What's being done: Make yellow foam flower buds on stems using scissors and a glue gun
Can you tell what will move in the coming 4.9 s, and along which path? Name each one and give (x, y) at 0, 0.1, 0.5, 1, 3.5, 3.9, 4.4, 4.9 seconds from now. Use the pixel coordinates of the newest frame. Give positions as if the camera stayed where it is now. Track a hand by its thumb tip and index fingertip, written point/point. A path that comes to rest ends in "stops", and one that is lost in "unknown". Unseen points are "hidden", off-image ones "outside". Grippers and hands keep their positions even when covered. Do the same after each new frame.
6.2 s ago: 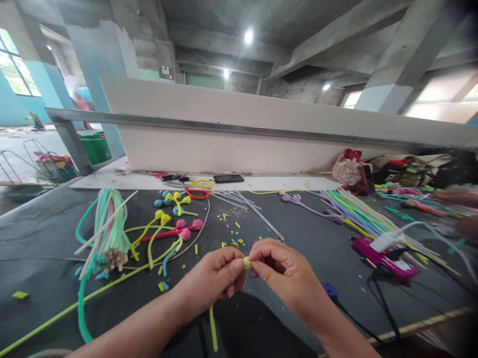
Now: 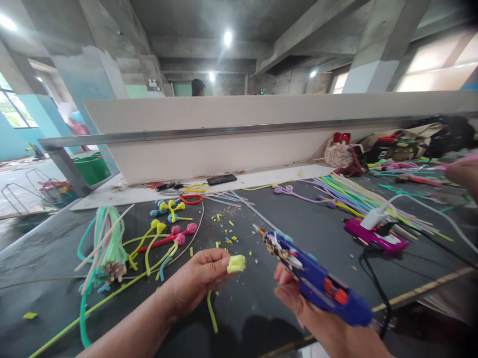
yellow foam flower bud on stem: (236, 265) (239, 270) (242, 273) (241, 264) (224, 264) (222, 261) (226, 264) (230, 267)
blue glue gun: (314, 278) (295, 266) (268, 261) (265, 258) hidden (302, 290) (294, 294) (289, 294)
left hand: (232, 259)/(229, 275) (235, 263)/(232, 278) (238, 269)/(235, 282) (238, 265)/(233, 280) (221, 269)/(217, 278) (221, 270)/(216, 278) (222, 266)/(218, 278) (226, 266)/(221, 277)
right hand: (272, 277)/(279, 275) (263, 275)/(270, 265) (243, 276)/(251, 257) (243, 268)/(250, 252) unknown

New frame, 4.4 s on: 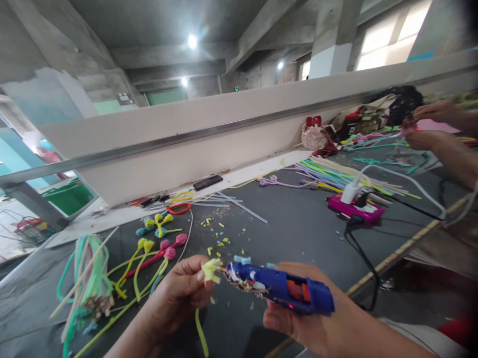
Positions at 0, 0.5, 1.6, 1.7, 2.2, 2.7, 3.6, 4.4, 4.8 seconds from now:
yellow foam flower bud on stem: (211, 271) (217, 272) (214, 268) (214, 268) (209, 273) (207, 279) (206, 270) (215, 266) (213, 270)
blue glue gun: (279, 286) (274, 288) (279, 282) (279, 281) (272, 290) (271, 298) (275, 291) (267, 287) (272, 279)
right hand: (261, 319)/(278, 309) (263, 316)/(267, 302) (267, 313)/(271, 309) (266, 312)/(272, 309) (266, 322)/(278, 320) (261, 336)/(280, 333) (262, 313)/(269, 296) (262, 305)/(265, 296) (264, 302)/(266, 279)

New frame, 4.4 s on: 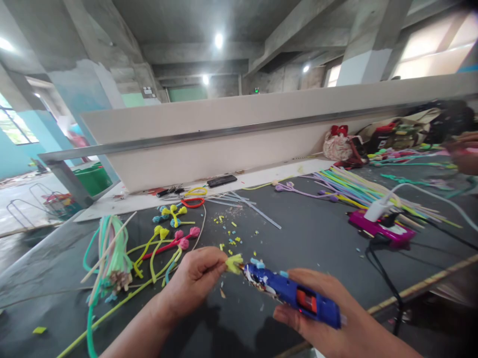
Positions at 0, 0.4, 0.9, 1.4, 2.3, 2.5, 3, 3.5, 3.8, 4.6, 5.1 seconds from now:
yellow foam flower bud on stem: (233, 264) (232, 267) (229, 255) (230, 255) (235, 266) (239, 268) (243, 274) (244, 279) (243, 277) (242, 266) (242, 267)
blue glue gun: (291, 292) (297, 285) (287, 249) (286, 254) (299, 256) stops
left hand: (227, 264)/(226, 277) (228, 267)/(227, 278) (224, 257)/(219, 270) (227, 256)/(221, 273) (230, 270)/(230, 280) (233, 271)/(232, 284) (233, 273)/(237, 291) (237, 273)/(235, 296) (235, 269)/(232, 292) (234, 272)/(232, 272) (240, 274)/(237, 270)
right hand: (281, 309)/(284, 301) (284, 307)/(285, 285) (287, 267)/(291, 256) (275, 257)/(273, 229) (228, 281)/(232, 252) (234, 280)/(232, 253) (238, 283)/(241, 273) (240, 291)/(235, 275) (240, 284)/(238, 279) (235, 273)/(241, 267) (240, 262)/(240, 262)

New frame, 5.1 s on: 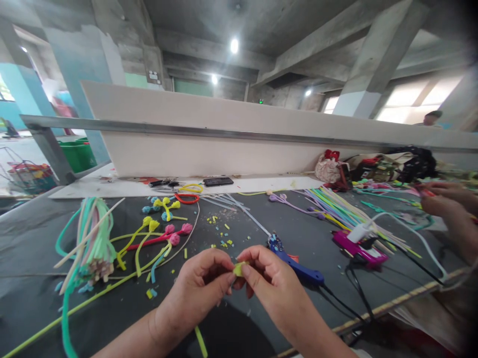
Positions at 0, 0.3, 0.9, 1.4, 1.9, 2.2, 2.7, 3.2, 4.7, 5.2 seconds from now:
left hand: (236, 276)/(233, 272) (235, 273)/(231, 272) (225, 278)/(243, 270) (228, 278)/(240, 274) (233, 263)/(226, 269) (236, 268)/(230, 273) (239, 275)/(233, 278) (235, 289)/(236, 281) (232, 272)/(232, 292) (231, 276)/(236, 290)
right hand: (238, 264)/(236, 264) (237, 266)/(236, 264) (238, 259)/(240, 262) (237, 260)/(240, 265) (244, 262)/(238, 255) (239, 275)/(236, 258) (240, 278)/(239, 280) (239, 269)/(244, 269) (234, 271)/(234, 270) (230, 274)/(237, 269)

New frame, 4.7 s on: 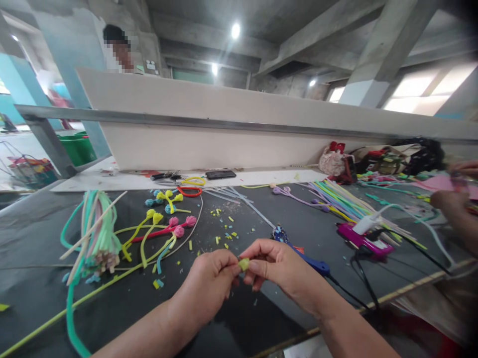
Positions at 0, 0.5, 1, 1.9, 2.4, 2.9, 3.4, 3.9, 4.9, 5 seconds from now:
yellow foam flower bud on stem: (243, 265) (241, 263) (248, 268) (247, 270) (250, 264) (243, 256) (233, 240) (226, 230) (242, 255) (242, 256)
left hand: (240, 263)/(240, 283) (239, 267)/(244, 281) (251, 269)/(250, 282) (253, 276)/(251, 294) (242, 259)/(244, 263) (245, 263)/(238, 287) (236, 246)/(235, 262) (227, 238)/(227, 251) (245, 260)/(242, 278) (244, 262)/(242, 281)
right hand: (243, 262)/(242, 262) (239, 265)/(245, 260) (251, 272)/(250, 264) (248, 279)/(242, 269) (246, 261)/(248, 264) (240, 254)/(242, 256) (259, 322)/(254, 321) (261, 315)/(261, 316) (257, 256)/(249, 265) (256, 259)/(248, 266)

